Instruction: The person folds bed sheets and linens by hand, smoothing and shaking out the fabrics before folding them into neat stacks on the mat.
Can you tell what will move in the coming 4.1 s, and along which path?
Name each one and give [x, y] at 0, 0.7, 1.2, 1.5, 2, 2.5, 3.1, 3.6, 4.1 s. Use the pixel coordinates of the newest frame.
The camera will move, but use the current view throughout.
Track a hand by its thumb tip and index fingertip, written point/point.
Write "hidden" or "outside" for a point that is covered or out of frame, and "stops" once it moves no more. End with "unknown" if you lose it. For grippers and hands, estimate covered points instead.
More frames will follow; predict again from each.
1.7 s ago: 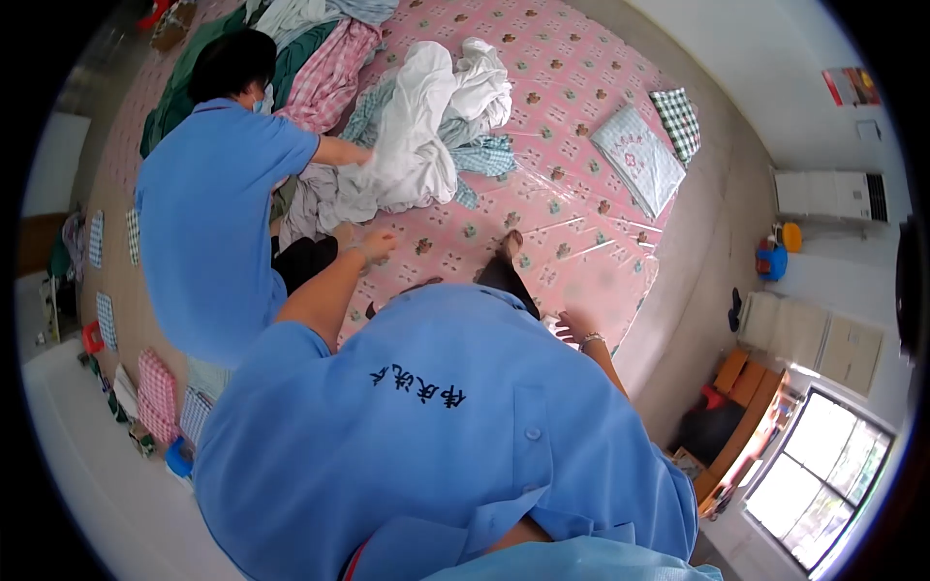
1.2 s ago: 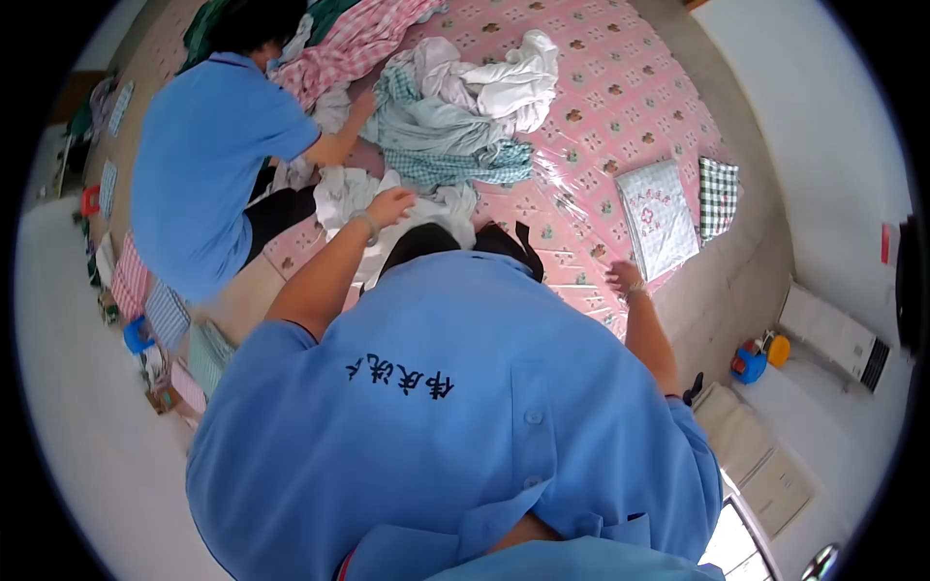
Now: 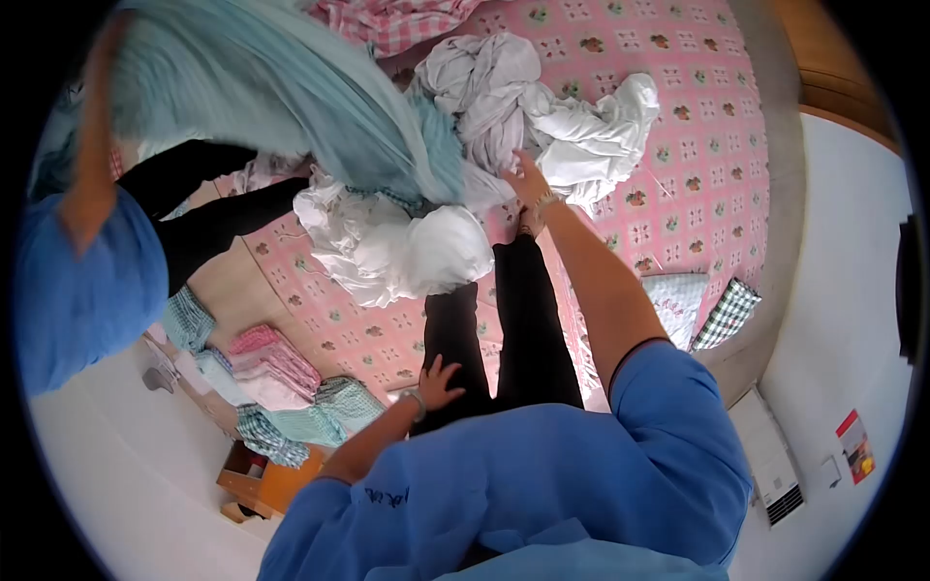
pale pink striped sheet: [487, 90] [480, 123] [797, 206] [841, 408] [627, 445] [520, 463] [603, 463] [583, 520] [525, 556]
left hand: [462, 391]/[457, 365] [488, 380]/[476, 351] [558, 321]/[514, 248] [732, 334]/[687, 277] [505, 517]/[533, 491] [509, 565]/[517, 550] [493, 537]/[490, 525] [550, 559]/[554, 551] outside

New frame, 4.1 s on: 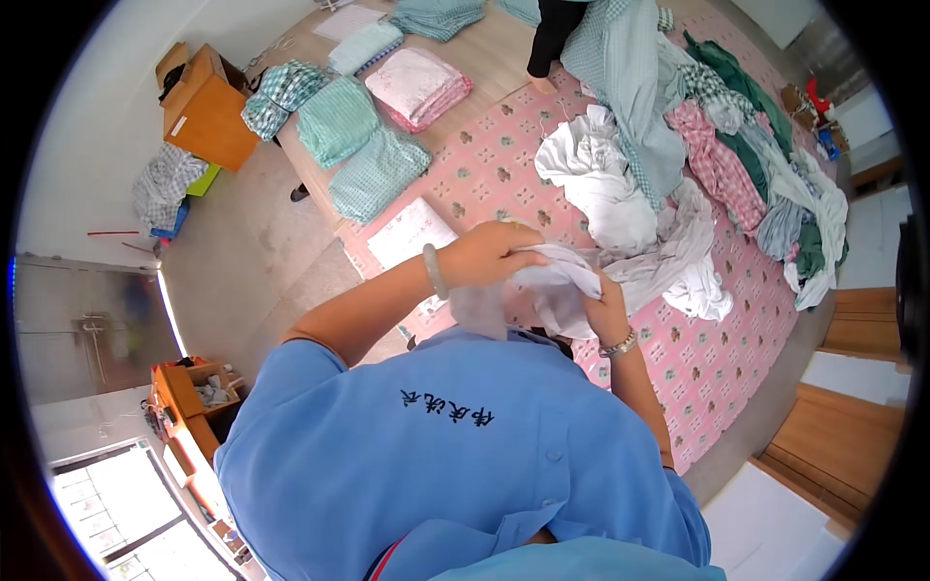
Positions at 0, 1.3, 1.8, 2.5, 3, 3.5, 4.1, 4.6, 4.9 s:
pale pink striped sheet: [632, 269] [652, 299] [698, 451] [646, 366] [711, 392] [647, 379] [689, 358] [683, 348] [684, 346]
left hand: [536, 270]/[548, 259] [609, 383]/[615, 376] [618, 397]/[622, 397] [454, 281]/[464, 274] [607, 254]/[607, 247] [503, 323]/[509, 319] [653, 405]/[668, 393] [649, 412]/[666, 416] [637, 403]/[651, 398]
right hand: [580, 292]/[574, 269] [692, 416]/[693, 400] unknown

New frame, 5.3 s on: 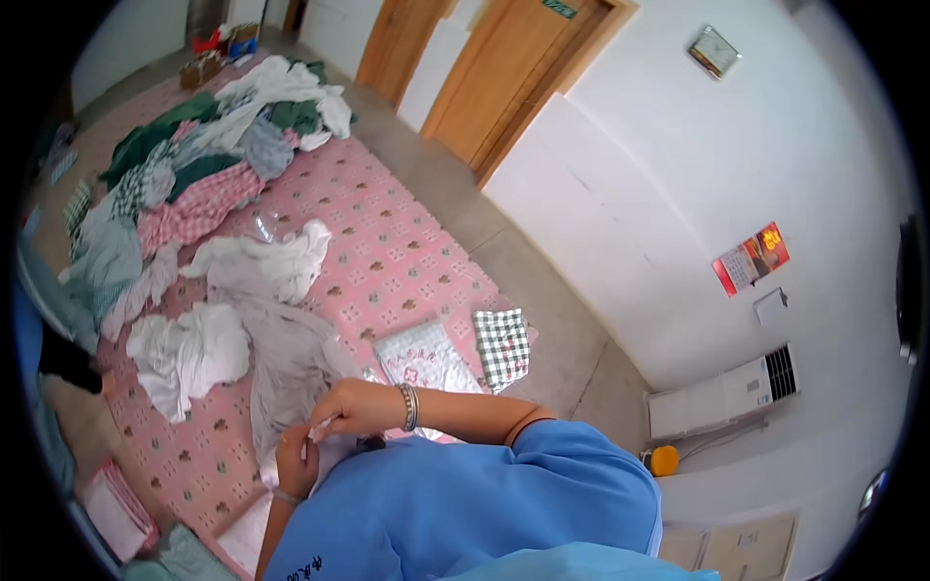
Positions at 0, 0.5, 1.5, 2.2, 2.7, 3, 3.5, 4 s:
pale pink striped sheet: [294, 363] [256, 383] [233, 450] [226, 433] [258, 416] [256, 396] [252, 376] [300, 397]
left hand: [308, 445]/[309, 432] [271, 450]/[271, 443] [175, 476]/[165, 469] [282, 433]/[276, 416] [213, 449]/[205, 443] [188, 441]/[183, 432] [185, 492]/[176, 477] [258, 549]/[255, 550]
right hand: [325, 441]/[320, 434] [338, 422]/[334, 406] [695, 222]/[665, 231] [299, 431]/[285, 407] [239, 345]/[252, 361] [315, 194]/[325, 237] [438, 304]/[434, 276] [478, 436]/[483, 426]

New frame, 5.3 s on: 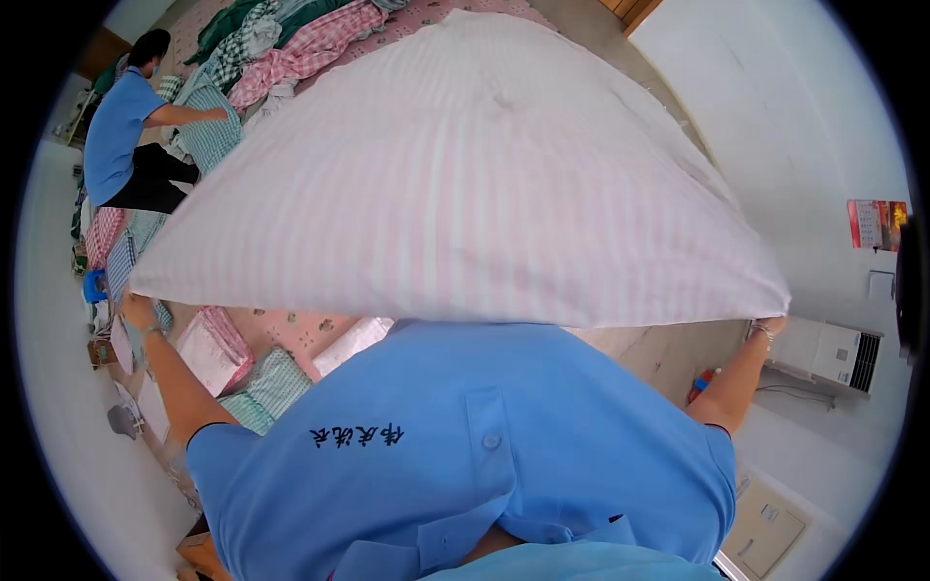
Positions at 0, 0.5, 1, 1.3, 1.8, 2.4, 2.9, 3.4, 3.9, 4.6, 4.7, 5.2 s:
pale pink striped sheet: [472, 196] [451, 184] [518, 84] [554, 63] [537, 27] outside outside [587, 56] [558, 15] [569, 25] [571, 18] [561, 46]
left hand: [134, 282]/[129, 276] [223, 275]/[216, 264] [521, 164]/[527, 155] [549, 118]/[553, 108] [568, 83]/[574, 71] [506, 48]/[526, 34] outside [536, 107]/[539, 111] [597, 77]/[610, 79] [452, 25]/[449, 24] [441, 6]/[438, 5] outside
right hand: [782, 287]/[781, 282] [673, 267]/[673, 257] [526, 172]/[513, 144] [593, 136]/[577, 121] [628, 64]/[623, 62] outside unknown

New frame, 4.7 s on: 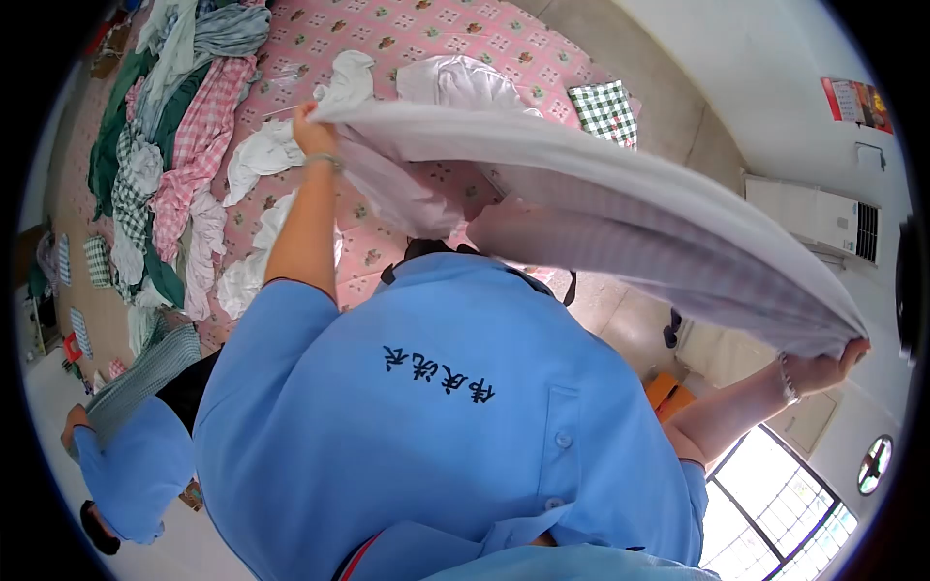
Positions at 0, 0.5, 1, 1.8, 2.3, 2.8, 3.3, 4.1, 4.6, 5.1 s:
pale pink striped sheet: [567, 189] [546, 197] [505, 154] [606, 201] [591, 192] [559, 193] [569, 195] [593, 220] [499, 209] [542, 175]
left hand: [320, 103]/[314, 99] [343, 95]/[351, 88] [507, 207]/[520, 193] [434, 113]/[440, 90] [394, 78]/[411, 73] [400, 86]/[423, 47] [400, 82]/[412, 80] [464, 159]/[479, 147] [261, 288]/[253, 274] [184, 1]/outside
right hand: [860, 353]/[858, 326] [820, 285]/[822, 275] [571, 227]/[561, 214] [741, 277]/[739, 247] [746, 239]/[736, 218] [737, 232]/[725, 208] [735, 237]/[726, 215] [728, 271]/[711, 243] [594, 409]/[603, 406] [762, 183]/[755, 181]

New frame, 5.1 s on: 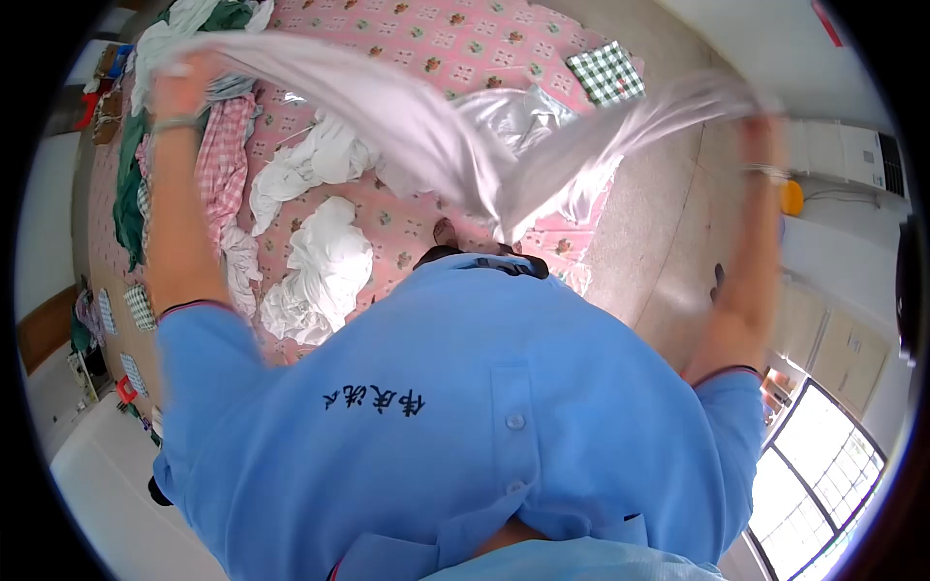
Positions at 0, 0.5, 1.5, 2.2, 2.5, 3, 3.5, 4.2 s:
pale pink striped sheet: [487, 160] hidden [378, 145] [278, 243] [263, 263] [235, 313] [312, 253] [302, 98]

